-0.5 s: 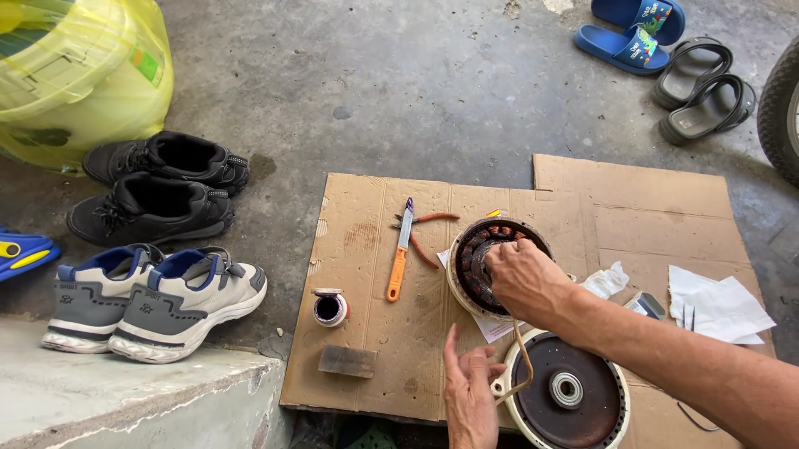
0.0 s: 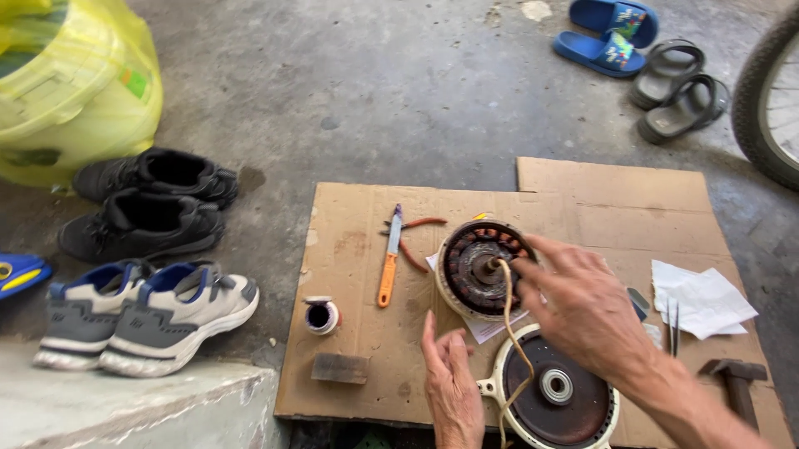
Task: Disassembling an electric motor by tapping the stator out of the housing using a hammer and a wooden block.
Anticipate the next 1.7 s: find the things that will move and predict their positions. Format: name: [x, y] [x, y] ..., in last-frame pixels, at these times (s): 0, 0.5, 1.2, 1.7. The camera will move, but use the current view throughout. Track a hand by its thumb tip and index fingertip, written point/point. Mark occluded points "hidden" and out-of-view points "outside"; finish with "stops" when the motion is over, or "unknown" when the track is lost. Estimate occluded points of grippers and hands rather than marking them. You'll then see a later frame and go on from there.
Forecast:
cream motor power cord: [514, 339] [514, 339] [495, 293] [494, 270]
left hand: [457, 345]/[432, 317] [483, 267]/[503, 240] [486, 259]/[508, 242] [480, 276]/[481, 240]
right hand: [522, 292]/[518, 261] [524, 298]/[508, 265] [485, 291]/[495, 264] [447, 275]/[494, 276]

